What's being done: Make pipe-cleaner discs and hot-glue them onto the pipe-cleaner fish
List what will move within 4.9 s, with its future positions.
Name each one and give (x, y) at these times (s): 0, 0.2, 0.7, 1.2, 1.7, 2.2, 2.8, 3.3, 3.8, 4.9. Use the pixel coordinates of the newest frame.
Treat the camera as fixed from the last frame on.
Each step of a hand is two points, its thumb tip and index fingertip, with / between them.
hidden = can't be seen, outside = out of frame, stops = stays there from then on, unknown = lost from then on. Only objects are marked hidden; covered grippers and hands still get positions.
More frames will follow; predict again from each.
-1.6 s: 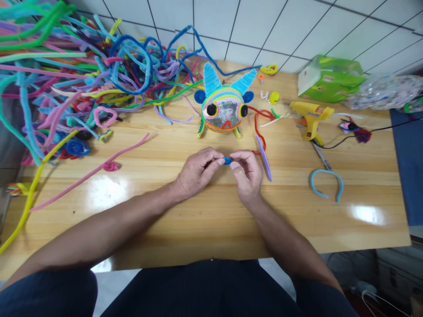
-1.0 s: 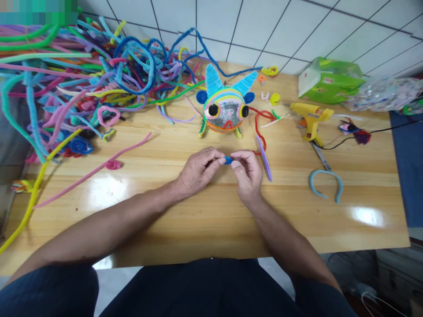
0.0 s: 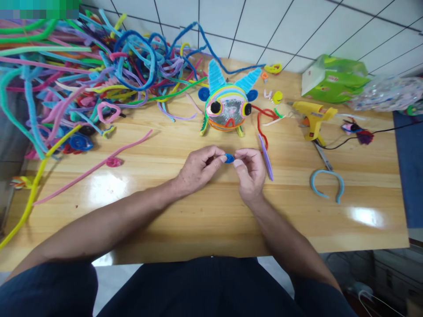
right hand: (233, 160)/(235, 154) (231, 161)/(234, 152) (229, 167)/(229, 156) (236, 158)/(233, 154) (232, 158)/(229, 158) stops

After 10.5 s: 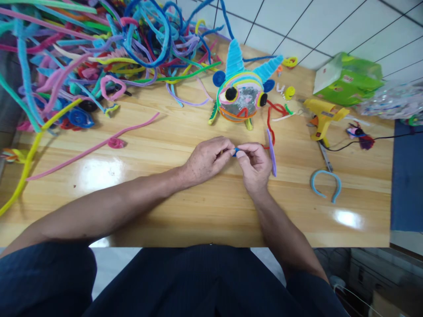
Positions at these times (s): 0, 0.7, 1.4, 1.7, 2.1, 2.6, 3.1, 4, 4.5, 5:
left hand: (233, 151)/(232, 157) (233, 151)/(232, 157) (233, 151)/(231, 157) (233, 151)/(231, 157) (233, 151)/(231, 157) (233, 150)/(229, 155) (236, 146)/(230, 153) (240, 151)/(230, 154) (234, 144)/(233, 145) (227, 140)/(225, 146)
right hand: (238, 151)/(236, 149) (243, 151)/(236, 146) (239, 152)/(236, 146) (239, 151)/(235, 149) (238, 151)/(239, 145) (242, 151)/(242, 143) (238, 152)/(242, 141) (233, 154)/(239, 145) (235, 151)/(237, 145) (250, 144)/(249, 139)

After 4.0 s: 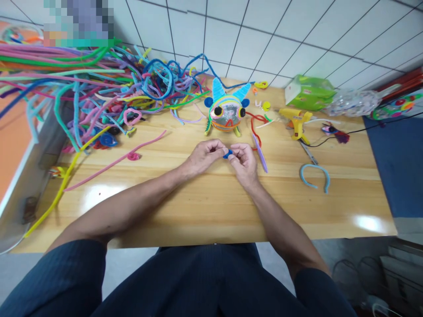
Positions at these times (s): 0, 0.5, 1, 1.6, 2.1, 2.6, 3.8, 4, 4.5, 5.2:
left hand: (231, 151)/(224, 155) (226, 146)/(226, 148) (221, 145)/(220, 150) (225, 142)/(215, 148) (226, 142)/(216, 146) (227, 143)/(216, 149) (224, 142)/(214, 144) (223, 143)/(216, 145) (227, 144)/(215, 156) (223, 160)/(218, 156)
right hand: (227, 155)/(231, 148) (228, 152)/(229, 149) (239, 146)/(238, 143) (245, 144)/(241, 159) (227, 156)/(229, 149) (224, 157)/(224, 153) (222, 157)/(220, 151) (223, 159)/(219, 152) (232, 150)/(233, 158) (235, 147)/(232, 155)

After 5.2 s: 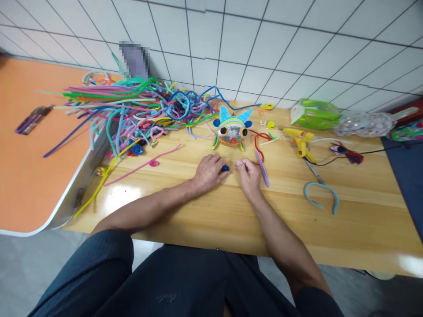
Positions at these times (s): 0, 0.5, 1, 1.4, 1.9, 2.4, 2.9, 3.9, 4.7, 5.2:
yellow and blue pipe-cleaner coil: (271, 125) (271, 125) (271, 125) (271, 125) (259, 142) (241, 166) (227, 175) (221, 176) (226, 173) (226, 175)
left hand: (228, 171)/(223, 168) (227, 170)/(227, 165) (222, 164)/(216, 169) (225, 161)/(215, 168) (225, 164)/(216, 170) (226, 172)/(225, 163) (229, 186)/(226, 172) (219, 174)/(219, 176) (216, 173)/(212, 175) (216, 173)/(218, 173)
right hand: (237, 161)/(235, 168) (235, 161)/(236, 169) (236, 161)/(237, 171) (272, 134)/(267, 139) (271, 124)/(268, 123) (238, 162)/(241, 161) (230, 172)/(227, 172) (221, 176)/(220, 175) (226, 171)/(225, 166) (223, 176)/(223, 178)

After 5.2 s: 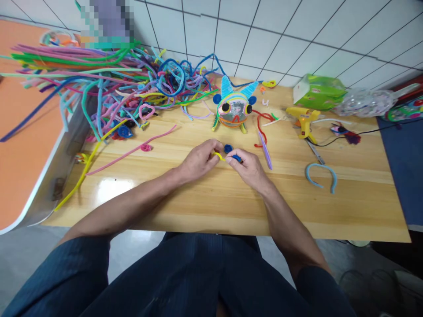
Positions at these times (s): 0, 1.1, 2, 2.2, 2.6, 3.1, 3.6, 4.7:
yellow and blue pipe-cleaner coil: (229, 158) (235, 154) (222, 151) (221, 154) (231, 157) (224, 147) (226, 150) (227, 152)
yellow hot glue gun: (304, 118) (304, 118) (306, 117) (304, 115) (279, 144) (252, 161) (247, 163) (247, 164)
left hand: (218, 156)/(220, 156) (226, 161)/(224, 165) (217, 156)/(217, 152) (217, 155)/(220, 154) (224, 158)/(227, 154) (217, 150)/(218, 151) (219, 153)/(221, 155) (222, 153)/(222, 157)
right hand: (226, 159)/(225, 162) (234, 143)/(230, 153) (299, 126)/(311, 118) (297, 126)/(299, 124) (269, 153)/(270, 149) (256, 162)/(247, 154) (251, 163)/(244, 155) (249, 164)/(244, 157)

